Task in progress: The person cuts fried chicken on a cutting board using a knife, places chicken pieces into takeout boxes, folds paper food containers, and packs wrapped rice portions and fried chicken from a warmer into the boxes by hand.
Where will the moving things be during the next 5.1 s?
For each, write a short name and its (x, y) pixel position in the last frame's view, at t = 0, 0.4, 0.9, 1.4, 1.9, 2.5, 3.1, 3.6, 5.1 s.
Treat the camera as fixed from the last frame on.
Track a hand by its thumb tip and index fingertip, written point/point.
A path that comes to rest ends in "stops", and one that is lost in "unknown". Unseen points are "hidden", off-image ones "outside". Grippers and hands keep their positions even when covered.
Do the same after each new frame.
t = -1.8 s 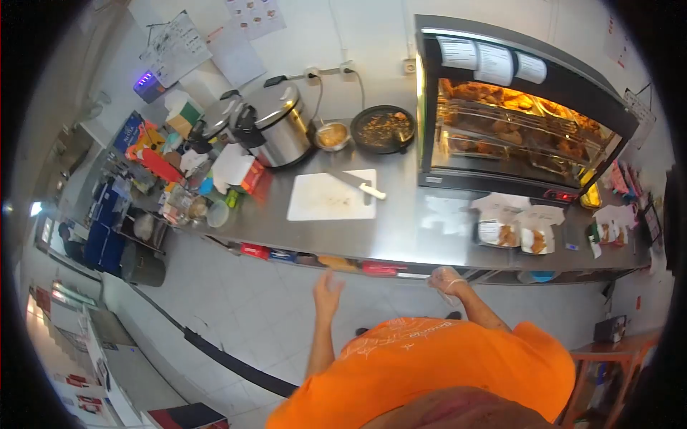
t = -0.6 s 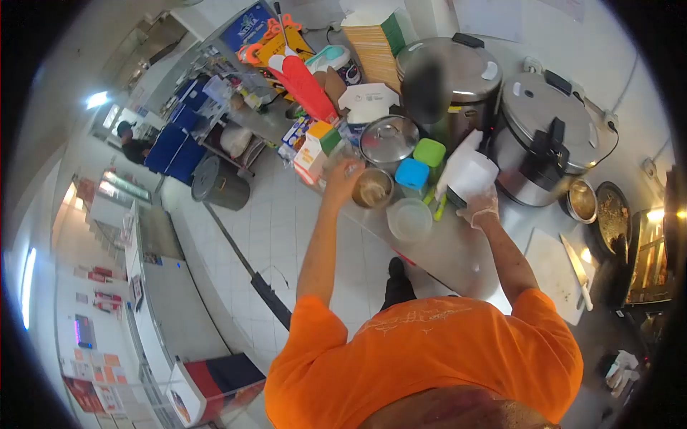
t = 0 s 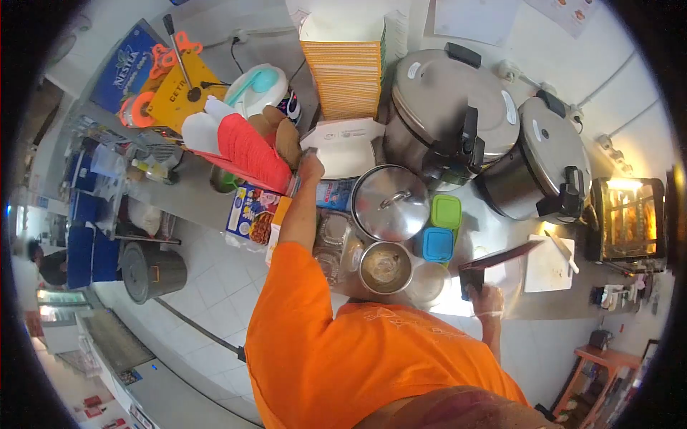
short stack of red takeout boxes: (488, 268) (465, 224) (327, 113) (318, 123) (326, 122) (326, 122) (326, 122) (328, 104) (354, 109)
stack of blue-orange Mang Katsu boxes: (343, 150) (345, 131) (326, 205) (337, 163) (338, 175) (343, 172) (339, 174) (347, 163) (339, 144)
stack of yellow takeout boxes: (343, 66) (343, 66) (343, 66) (343, 66) (348, 53) (344, 57) (357, 41) stops
left hand: (316, 159)/(313, 154) (313, 136)/(313, 131) (294, 207)/(289, 196) (307, 170)/(305, 170) (298, 187)/(291, 168) (304, 191)/(303, 194) (302, 190)/(301, 192) (302, 171)/(296, 163) (413, 289)/(419, 284)
right hand: (470, 287)/(479, 292) (433, 258)/(425, 251) (298, 150)/(296, 136) (318, 125)/(328, 123) (346, 38)/(356, 31) (358, 38)/(361, 37) (323, 101)/(317, 83) (334, 87)/(341, 80) (555, 326)/(539, 305)

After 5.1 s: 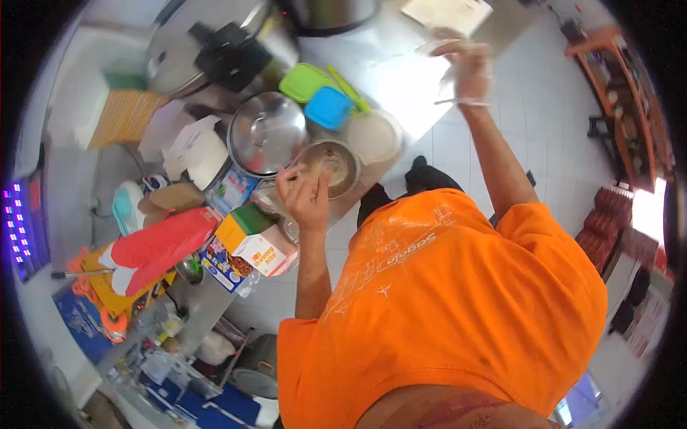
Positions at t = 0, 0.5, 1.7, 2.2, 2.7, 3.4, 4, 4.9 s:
tall stack of red Si Paman boxes: hidden (384, 149) (384, 149) (380, 143) (375, 139) (399, 162) (435, 180) (545, 124)
left hand: (324, 175)/(319, 167) (450, 209)/(444, 199) (366, 170)/(361, 171) (353, 150)/(360, 153) (355, 135)/(355, 139) (369, 162)/(369, 165) (391, 161)/(382, 162) (581, 286)/(598, 270)
right hand: (476, 44)/(437, 49) (540, 167)/(550, 153) (400, 168)/(408, 163) (389, 152)/(401, 152) (390, 150)/(392, 144) (431, 187)/(433, 180) (476, 193)/(474, 187) (580, 197)/(566, 157)

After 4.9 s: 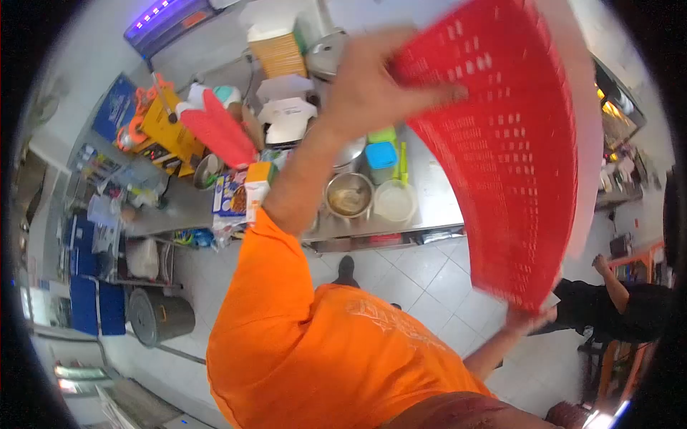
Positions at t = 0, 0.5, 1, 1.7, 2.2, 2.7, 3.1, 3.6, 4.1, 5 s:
tall stack of red Si Paman boxes: (510, 150) (255, 78) (255, 55) (263, 84) (231, 66) (236, 72) (241, 77) (264, 99) (260, 103) (245, 98)
small bunch of red Si Paman boxes: hidden hidden hidden hidden hidden hidden hidden (184, 46) (168, 59) (165, 58)
blue plastic packet: hidden (297, 168) (297, 168) (297, 168) (281, 155) (341, 145) (408, 139) (414, 141) (419, 144) (419, 144)
left hand: (465, 101)/(453, 62) (193, 55)/(181, 51) (203, 30)/(196, 28) (222, 50)/(218, 47) (226, 45)/(220, 41) unknown
right hand: (551, 299)/(549, 267) (322, 110)/(309, 116) (285, 102)/(281, 103) (283, 147)/(287, 147) (277, 142)/(284, 138) unknown

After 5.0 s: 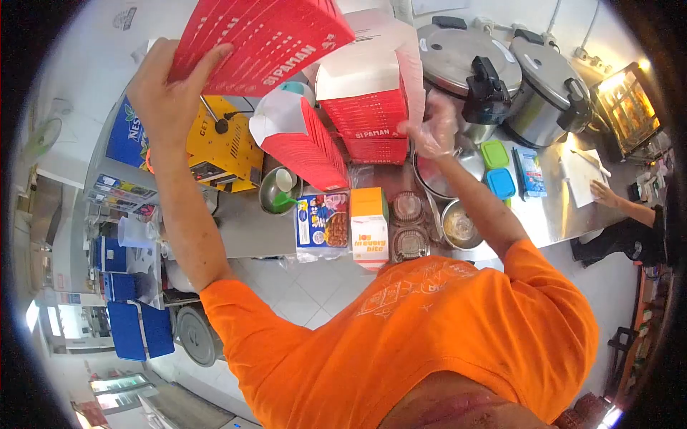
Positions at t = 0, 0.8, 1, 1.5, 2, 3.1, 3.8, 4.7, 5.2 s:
tall stack of red Si Paman boxes: (368, 116) (369, 112) (370, 120) (376, 128) (395, 130) (386, 138) (375, 168) (374, 141) (361, 134)
small bunch of red Si Paman boxes: (260, 45) (247, 45) (247, 42) (249, 60) (260, 64) (238, 90) (329, 129) hidden hidden
single red takeout box: hidden hidden hidden hidden hidden hidden hidden (299, 114) outside
left hand: (223, 46)/(199, 42) (212, 72)/(197, 62) (216, 63)/(201, 55) (221, 66)/(204, 64) (226, 63)/(206, 63) (208, 92)/(186, 96) (336, 163)/(337, 154) (348, 118)/(285, 92) (349, 110)/(303, 83)
right hand: (403, 120)/(420, 97) (406, 104)/(406, 100) (403, 107)/(401, 100) (411, 99)/(407, 100) (420, 107)/(413, 106) (419, 125)/(415, 115) (387, 152)/(381, 129) (304, 94)/(307, 100) outside

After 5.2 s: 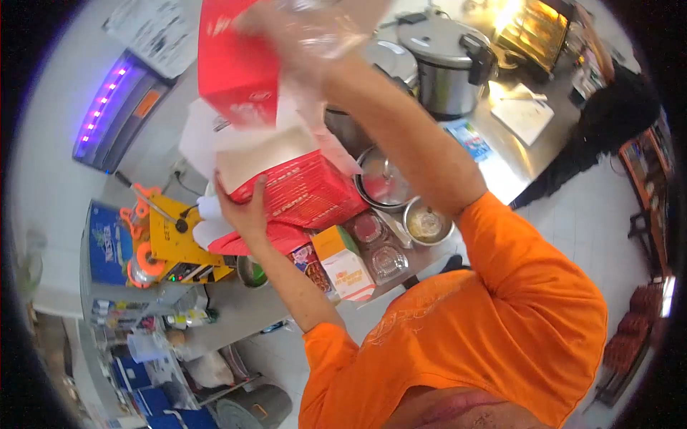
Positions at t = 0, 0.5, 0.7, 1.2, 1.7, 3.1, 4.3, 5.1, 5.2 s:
tall stack of red Si Paman boxes: (295, 188) (294, 182) (273, 200) stops
single red takeout box: (245, 59) (521, 153) (530, 141) (527, 104) (491, 67) (523, 143) (661, 216) (617, 122) (606, 112)
steel rice cooker lid: (386, 64) (386, 64) (386, 64) (375, 63) (353, 20) (352, 79) stops
paper-wrapped rice portion: hidden hidden hidden hidden (377, 85) (570, 181) (662, 203) (619, 126) (610, 118)
left hand: (263, 178)/(220, 171) (310, 173)/(270, 186) (411, 107)/(382, 91) (392, 82)/(366, 66) outside (506, 157)/(494, 161) (652, 203)/(651, 204) (614, 121)/(611, 121) (605, 114)/(601, 114)
right hand: (239, 52)/(240, 49) (511, 155)/(512, 152) (508, 159)/(511, 163) (509, 112)/(505, 108) (387, 90)/(376, 93) (565, 183)/(559, 182) (657, 200)/(658, 197) (640, 100)/(639, 98) (635, 90)/(633, 88)

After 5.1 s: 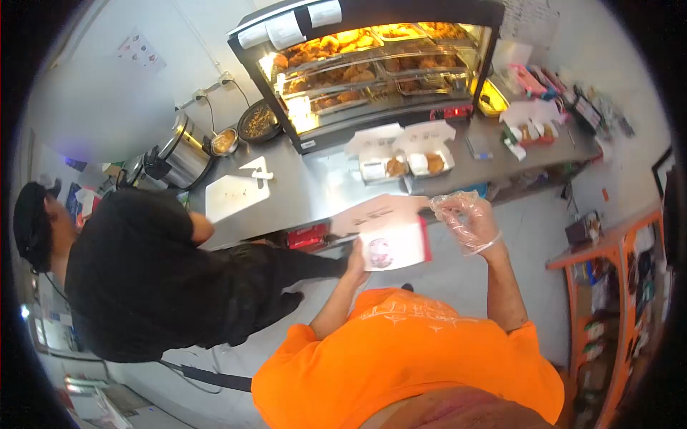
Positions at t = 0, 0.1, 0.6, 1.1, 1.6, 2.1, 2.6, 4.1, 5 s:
single red takeout box: (392, 241) (370, 216) (316, 183) (321, 176) (321, 176) (316, 178) (335, 170) (301, 165) (328, 149)
paper-wrapped rice portion: (380, 252) (363, 230) (311, 185) (317, 169) (317, 169) (317, 169) (317, 169) (293, 171) (322, 155)
fried chicken piece: hidden hidden hidden hidden hidden (386, 121) (336, 147) (335, 156) (335, 147)
left hand: (357, 238)/(372, 235) (339, 221)/(353, 217) (302, 187)/(291, 198) (340, 211)/(329, 217) (330, 208)/(321, 215) (295, 192)/(290, 195) (303, 172)/(304, 172) (311, 166)/(298, 162) (307, 147)/(303, 148)
right hand: (447, 218)/(447, 209) (461, 181)/(462, 174) (489, 98)/(489, 90) (469, 68)/(469, 69) (445, 64)/(451, 68) (387, 108)/(380, 106) (357, 135)/(355, 131) (334, 163)/(330, 166) (349, 158)/(351, 157)

